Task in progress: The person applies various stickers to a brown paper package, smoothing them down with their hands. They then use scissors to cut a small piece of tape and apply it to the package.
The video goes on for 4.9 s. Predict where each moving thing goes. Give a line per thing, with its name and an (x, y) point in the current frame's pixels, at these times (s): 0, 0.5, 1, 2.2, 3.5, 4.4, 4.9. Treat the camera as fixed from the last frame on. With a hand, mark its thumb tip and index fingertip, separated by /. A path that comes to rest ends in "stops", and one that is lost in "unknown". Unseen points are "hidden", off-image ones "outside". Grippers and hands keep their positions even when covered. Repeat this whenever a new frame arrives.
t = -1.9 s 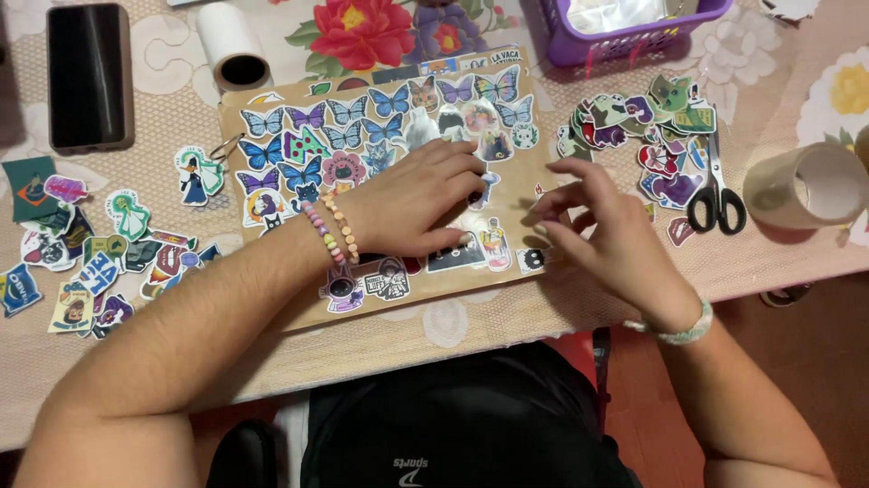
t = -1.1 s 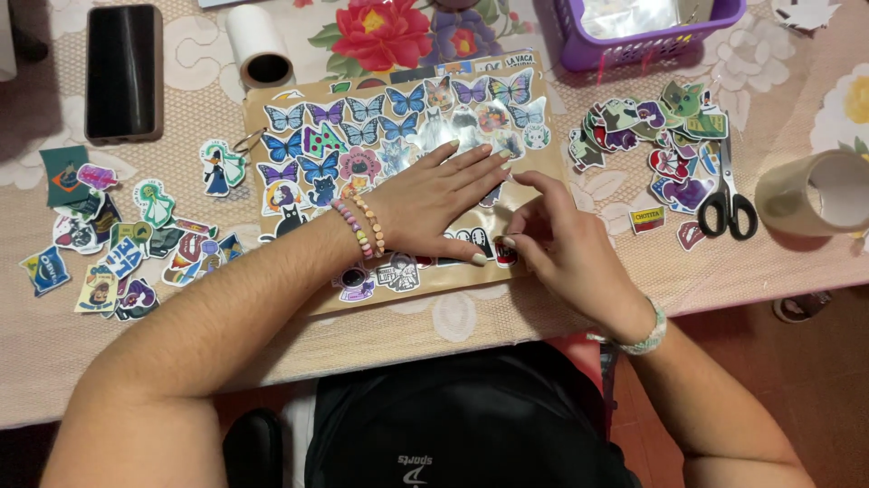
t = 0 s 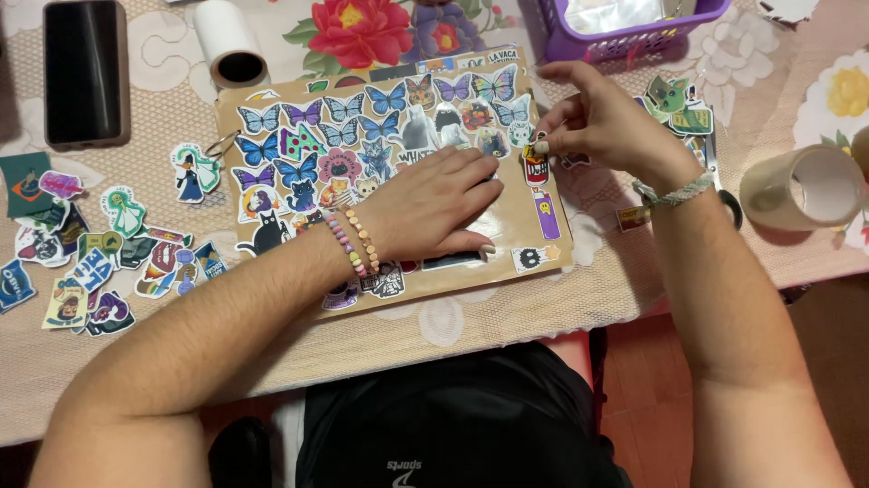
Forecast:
red and yellow Duff can sticker: (535, 164) (531, 168) (525, 161) (482, 184) hidden hidden hidden
purple lighter sticker: (546, 216) (546, 216) (546, 216) (546, 216) (544, 225) (544, 173) (533, 173)
left hand: (497, 250)/(493, 192) (510, 258)/(502, 198) (522, 161)/(515, 140) (494, 160)/(504, 121) (524, 262)/(525, 107) (508, 239)/(498, 89) (511, 240)/(496, 100)
right hand: (543, 152)/(538, 78) (532, 158)/(528, 85) (538, 149)/(560, 58) (529, 174)/(561, 101) (537, 202)/(559, 134) (550, 164)/(561, 74) (530, 167)/(540, 85)

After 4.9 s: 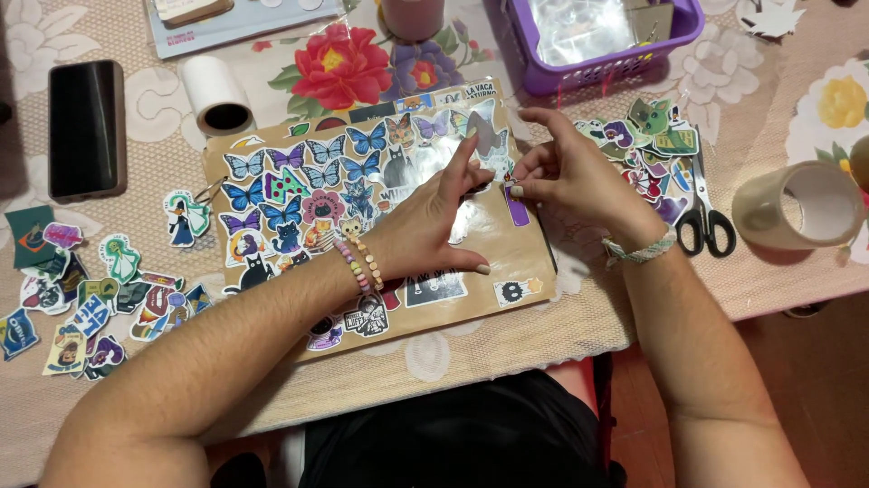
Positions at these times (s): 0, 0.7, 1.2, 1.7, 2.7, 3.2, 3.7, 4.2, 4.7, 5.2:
red and yellow Duff can sticker: hidden hidden (481, 196) (498, 203) stops
left hand: (495, 273)/(472, 137) (490, 260)/(476, 137) (477, 195)/(476, 179) (469, 253)/(467, 234) (500, 262)/(504, 211) (166, 179)/(248, 115) (207, 174)/(219, 175) (236, 192)/(234, 215) (338, 309)/(319, 203) (351, 315)/(325, 200)
right hand: (513, 197)/(519, 116) (512, 198)/(529, 107) (485, 185)/(509, 101) (505, 190)/(517, 127) (559, 173)/(609, 103) (862, 384)/(868, 377) (353, 95)/(338, 48) (350, 204)/(318, 160) (360, 298)/(347, 240) (353, 283)/(328, 232)

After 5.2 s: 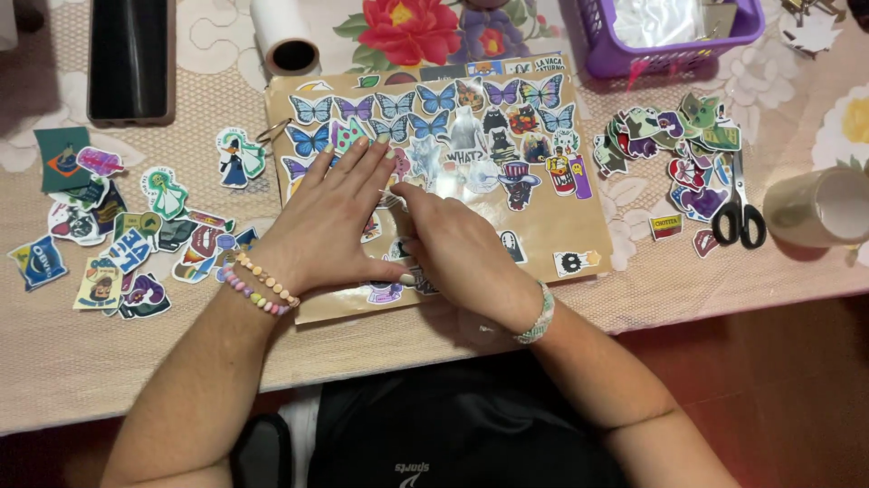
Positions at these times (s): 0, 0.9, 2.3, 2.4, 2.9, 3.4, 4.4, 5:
black soot sprite sticker: (572, 262) (572, 262) (609, 210) (579, 200) (548, 186) stops
left hand: (407, 277)/(394, 157) (513, 307)/(533, 270) (564, 316)/(575, 253) (564, 309)/(567, 242) (570, 306)/(559, 224) (571, 306)/(558, 222) (503, 228)/(525, 180) (348, 312)/(343, 236)
right hand: (417, 243)/(399, 188) (600, 259)/(608, 199) (632, 203)/(686, 106) (587, 185)/(588, 89) (543, 169)/(530, 92) (544, 174)/(526, 94) (542, 165)/(584, 63) (398, 297)/(360, 212)

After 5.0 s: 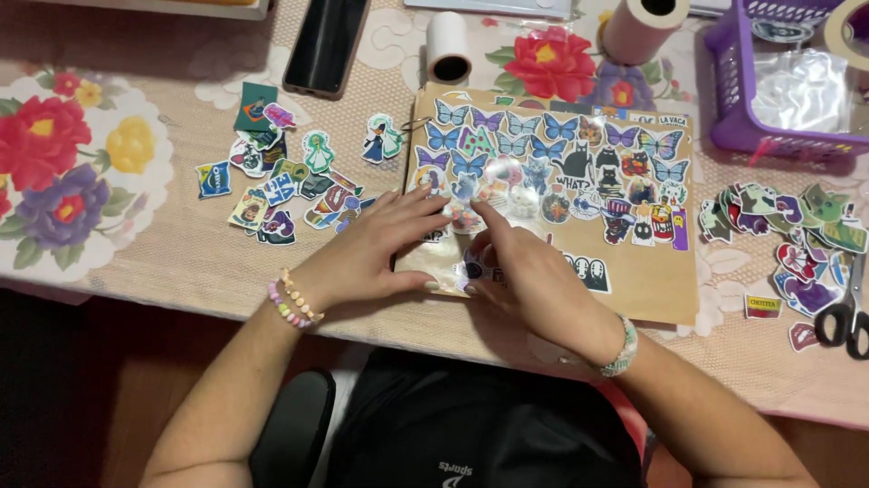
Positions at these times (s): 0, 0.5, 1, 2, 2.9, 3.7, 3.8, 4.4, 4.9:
purple bunny sticker: (472, 272) (471, 271) (471, 275) (502, 203) (494, 219) stops
left hand: (437, 286)/(451, 220) (456, 292)/(471, 223) (454, 291)/(476, 218) (534, 335)/(514, 266) (538, 337)/(510, 255) (533, 295)/(508, 205) (527, 282)/(515, 189) (524, 293)/(534, 172) (504, 284)/(490, 203)
right hand: (482, 287)/(475, 203) (473, 286)/(476, 194) (480, 275)/(475, 202) (513, 198)/(506, 128) (506, 215)/(494, 147) (588, 263)/(602, 197) (588, 265)/(600, 197) (564, 246)/(590, 170) (517, 258)/(526, 177)

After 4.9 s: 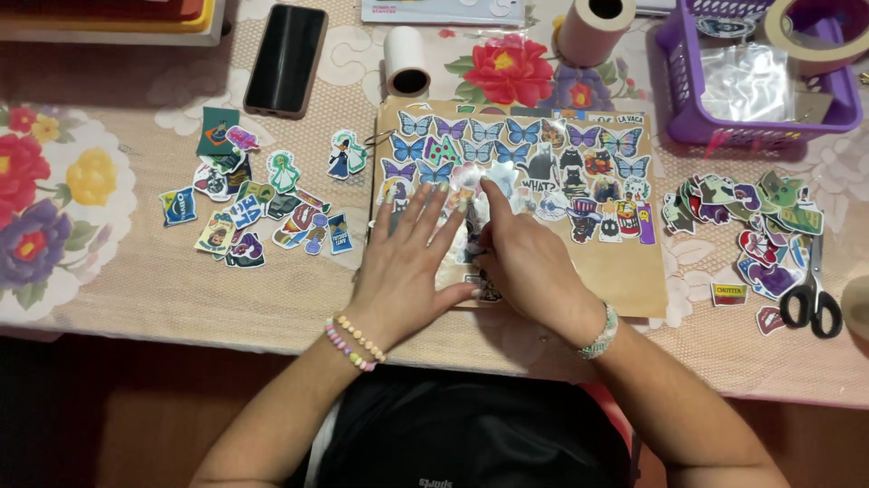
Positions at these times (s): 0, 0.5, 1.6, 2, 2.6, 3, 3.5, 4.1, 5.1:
small black peeking cat sticker: (474, 253) (473, 256) (562, 218) (555, 224) (549, 225) hidden hidden hidden hidden
red rock-sign hand sticker: (511, 263) (511, 263) (511, 263) (511, 263) (511, 263) (511, 263) (511, 263) (511, 266) (493, 238)
left hand: (477, 291)/(457, 212) (483, 287)/(462, 214) (491, 331)/(485, 291) (488, 326)/(484, 290) (488, 326)/(485, 290) (493, 309)/(495, 259) (509, 290)/(518, 206) (506, 293)/(515, 209) (508, 321)/(492, 270)
right hand: (489, 263)/(491, 183) (492, 258)/(485, 190) (574, 220)/(585, 149) (558, 228)/(569, 162) (563, 231)/(572, 157) (541, 252)/(553, 178) (518, 254)/(526, 184) (519, 261)/(514, 202) (498, 233)/(492, 170)

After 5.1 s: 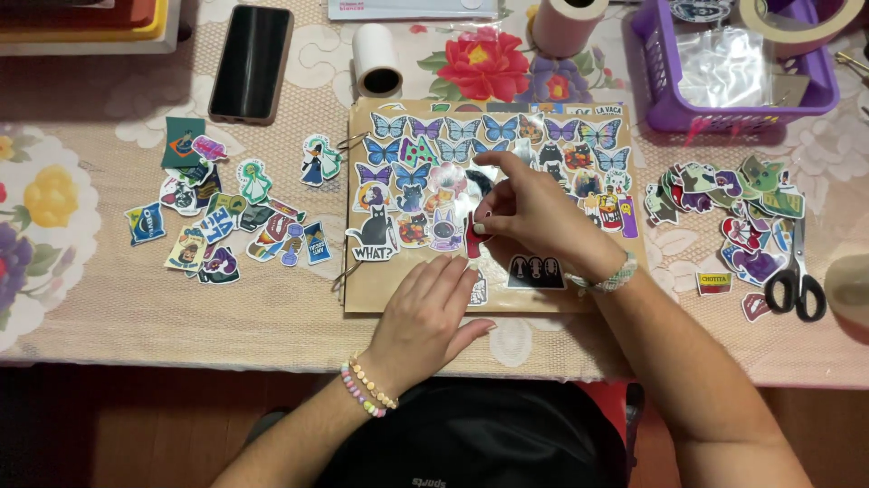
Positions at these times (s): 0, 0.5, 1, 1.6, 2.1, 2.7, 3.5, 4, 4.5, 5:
black and white character sticker with lettering: (477, 289) (477, 289) (477, 289) (477, 289) (469, 292) (504, 233) (508, 238) (535, 233) stops
black sticker with three No-Face figures: (535, 271) (535, 271) (535, 271) (535, 271) (535, 271) (535, 271) (535, 271) (535, 271) (532, 271) (528, 288)
left hand: (493, 322)/(475, 271) (496, 328)/(476, 263) (514, 327)/(487, 249) (477, 333)/(471, 237) (470, 327)/(467, 236) (510, 355)/(499, 282) (528, 339)/(512, 257) (528, 334)/(519, 246) (518, 277)/(527, 222) (525, 311)/(524, 221)
right hand: (479, 232)/(470, 167) (480, 232)/(471, 164) (592, 214)/(641, 138) (477, 296)/(488, 230) (475, 290)/(477, 229) (510, 229)/(522, 163) (536, 227)/(552, 152) (548, 280)/(565, 219) (548, 276)/(557, 198) (554, 293)/(567, 219)

